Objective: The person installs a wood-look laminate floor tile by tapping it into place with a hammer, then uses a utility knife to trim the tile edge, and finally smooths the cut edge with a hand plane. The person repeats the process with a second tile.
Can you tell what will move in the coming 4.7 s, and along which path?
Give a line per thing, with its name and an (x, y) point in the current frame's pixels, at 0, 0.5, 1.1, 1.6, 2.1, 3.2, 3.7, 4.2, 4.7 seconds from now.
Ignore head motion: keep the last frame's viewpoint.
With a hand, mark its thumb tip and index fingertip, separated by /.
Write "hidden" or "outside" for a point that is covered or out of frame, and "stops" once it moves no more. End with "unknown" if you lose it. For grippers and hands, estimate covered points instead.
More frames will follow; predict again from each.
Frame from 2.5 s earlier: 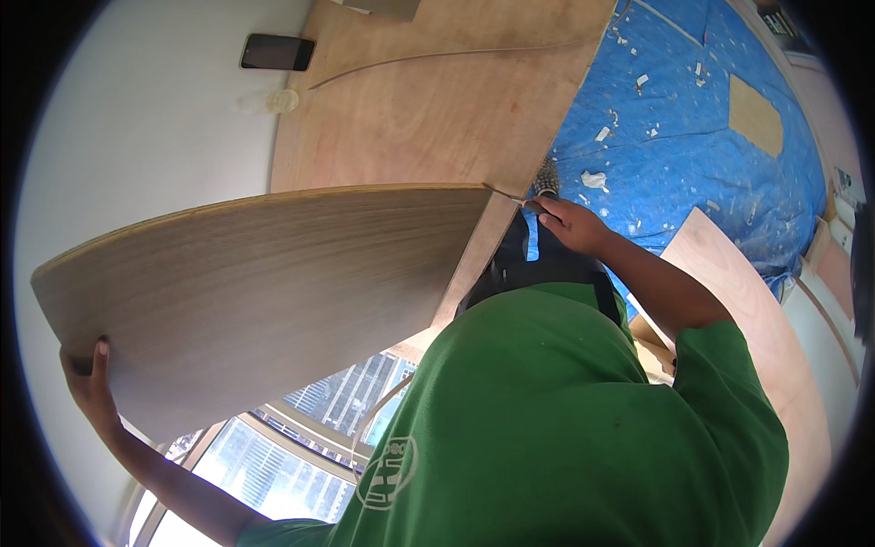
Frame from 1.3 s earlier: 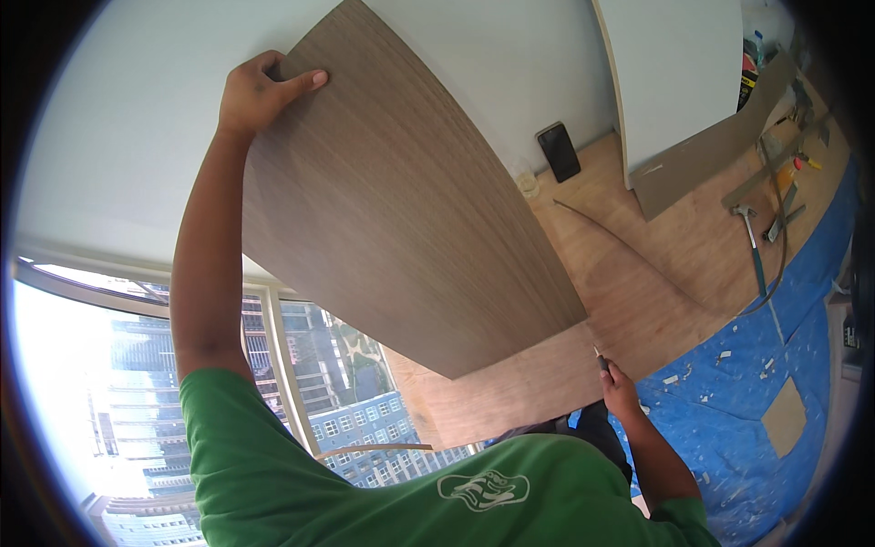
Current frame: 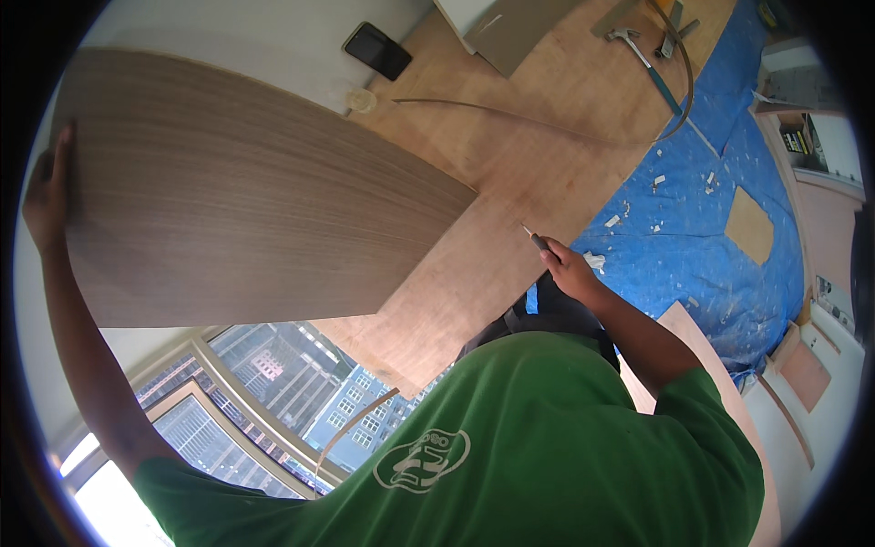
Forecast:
gray-brown wood-grain laminate panel: hidden hidden (264, 217) (251, 211) (253, 207) (283, 214) (288, 231) (295, 228) (297, 235)
black and orange utility knife: (541, 243) (538, 241) (528, 237) (525, 246) (508, 255) (526, 260) (533, 243) (523, 239) (523, 238)
right hand: (542, 253)/(539, 240) (538, 250)/(535, 238) (530, 246)/(527, 234) (525, 253)/(521, 238) (511, 264)/(509, 247) (528, 270)/(524, 251) (536, 253)/(530, 235) (528, 250)/(523, 230) (530, 250)/(524, 229)

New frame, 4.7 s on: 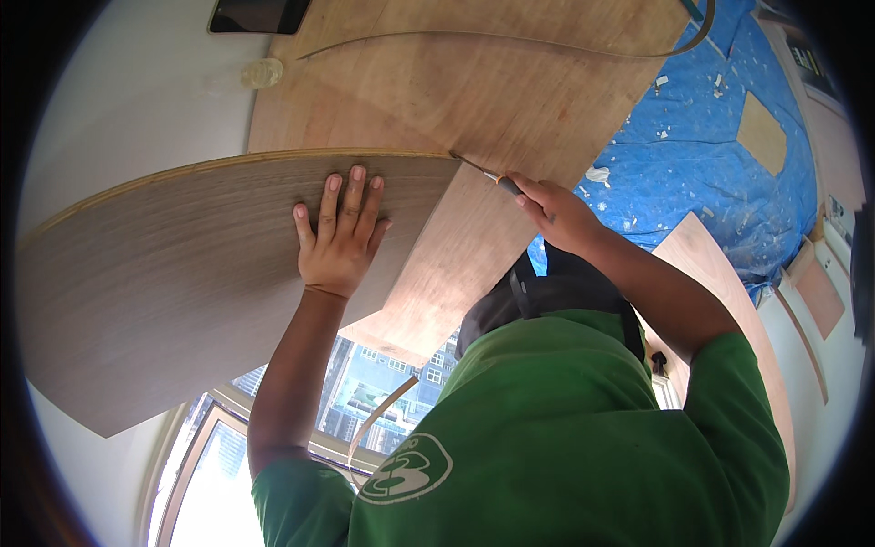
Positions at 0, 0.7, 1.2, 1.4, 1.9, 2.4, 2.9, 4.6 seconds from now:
black and orange utility knife: (510, 186) (509, 186) (514, 190) (516, 190) (530, 196) (509, 183) (509, 185) (511, 191)
right hand: (521, 201)/(510, 173) (520, 201)/(510, 176) (522, 202)/(511, 179) (526, 206)/(516, 184) (541, 215)/(530, 191) (514, 196)/(506, 173) (512, 195)/(508, 181) (517, 201)/(516, 189)

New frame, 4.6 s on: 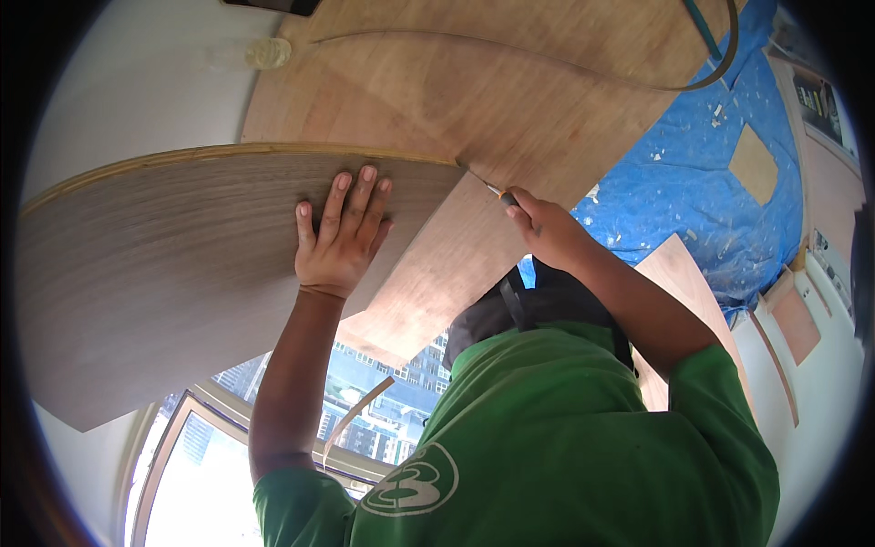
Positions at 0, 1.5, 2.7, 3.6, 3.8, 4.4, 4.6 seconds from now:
gray-brown wood-grain laminate panel: (227, 267) (220, 264) (188, 255) (187, 232) (195, 245) (192, 253) (183, 246)
black and orange utility knife: (509, 201) (554, 190) (657, 254) (623, 198) (665, 57) outside outside
left hand: (387, 219)/(383, 179) (387, 212)/(383, 173) (406, 210)/(403, 188) (452, 207)/(458, 199) (450, 208)/(444, 204) (443, 210)/(442, 202) (444, 207)/(445, 196)
right hand: (514, 212)/(513, 200) (552, 201)/(551, 179) (642, 250)/(663, 216) (619, 201)/(628, 165) (642, 69)/(652, 59) outside (473, 184)/(474, 173)

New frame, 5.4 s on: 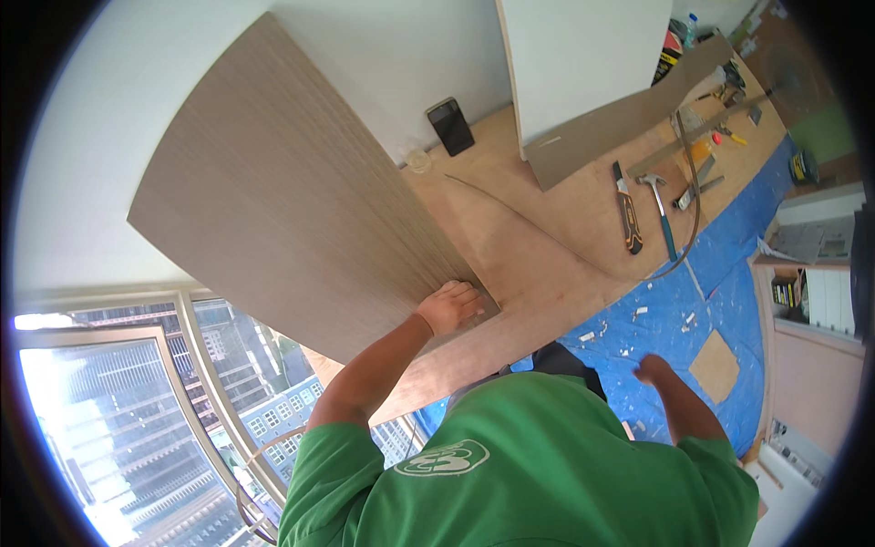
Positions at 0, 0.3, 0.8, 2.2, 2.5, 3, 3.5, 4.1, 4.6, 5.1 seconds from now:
gray-brown wood-grain laminate panel: (314, 219) (311, 221) (367, 249) (352, 255) (365, 254) (414, 294) (460, 334) (437, 340) (452, 341) (452, 336)
left hand: (477, 312)/(483, 300) (466, 309)/(476, 294) (312, 295)/(257, 311) (252, 354)/(257, 329) (262, 354)/(269, 330) (373, 367)/(387, 343) (436, 402)/(442, 388) (411, 398)/(425, 389) (393, 400)/(412, 392) (388, 389)/(406, 388)
right hand: (626, 370)/(637, 371) (600, 310)/(605, 309) (420, 221)/(424, 196) (438, 221)/(440, 192) (445, 215)/(449, 179) (516, 186)/(526, 171) (490, 251)/(509, 249) (454, 266)/(472, 255) (550, 292)/(571, 279) (563, 373)/(557, 376)

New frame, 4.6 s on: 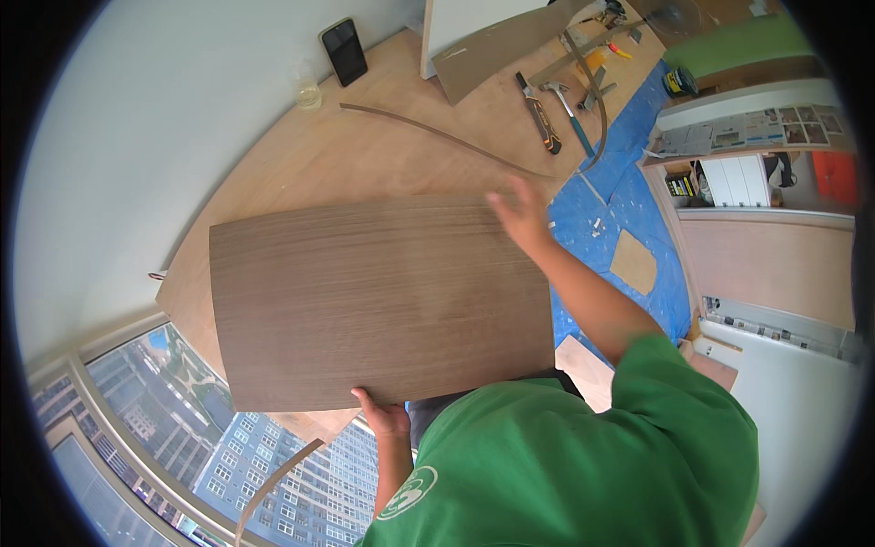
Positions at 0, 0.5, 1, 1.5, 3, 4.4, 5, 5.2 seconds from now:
gray-brown wood-grain laminate panel: (383, 301) (384, 292) (369, 288) (373, 292) (388, 295) stops
wooden hand plane: hidden hidden hidden hidden (607, 20) (607, 20) (588, 31) (599, 22)
left hand: (350, 390)/(364, 373) (337, 379)/(354, 372) (321, 370)/(343, 393) (414, 269)/(401, 259) (441, 225)/(407, 201) (560, 291)/(549, 294) (636, 243)/(626, 258) (638, 242)/(631, 257)
right hand: (488, 202)/(504, 186) (518, 290)/(510, 298) (500, 297)/(493, 303) (492, 308)/(492, 316) (594, 352)/(596, 350) (628, 23)/(629, 28) (600, 19)/(600, 22) (613, 11)/(612, 13)

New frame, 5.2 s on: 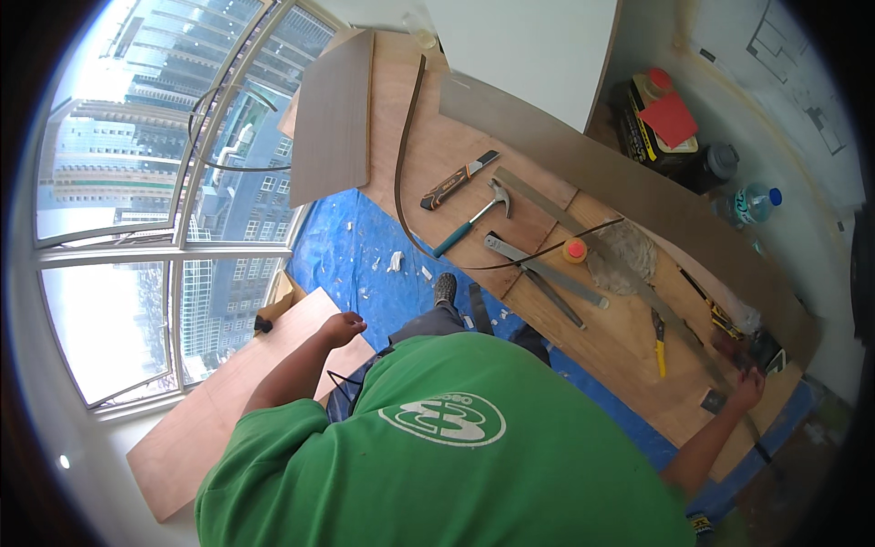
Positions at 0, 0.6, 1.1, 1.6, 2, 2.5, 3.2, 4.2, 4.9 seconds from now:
wooden hand plane: (733, 351) (748, 451) (449, 397) (279, 308) (271, 250) (291, 226) (328, 217) (325, 231) (302, 236)
left hand: (365, 325)/(359, 323) (392, 256)/(382, 263) (369, 255)/(379, 266) (261, 280)/(301, 267) (253, 248)/(272, 230) (311, 196)/(328, 193) (377, 174)/(380, 173) (378, 197)/(384, 198) (375, 206)/(376, 201)
right hand: (756, 368)/(753, 369) (754, 492)/(753, 491) (475, 449)/(490, 439) (269, 308)/(274, 304) (243, 256)/(288, 239) (286, 214)/(318, 231) (336, 225)/(338, 210) (329, 226)/(348, 234) (308, 233)/(323, 239)

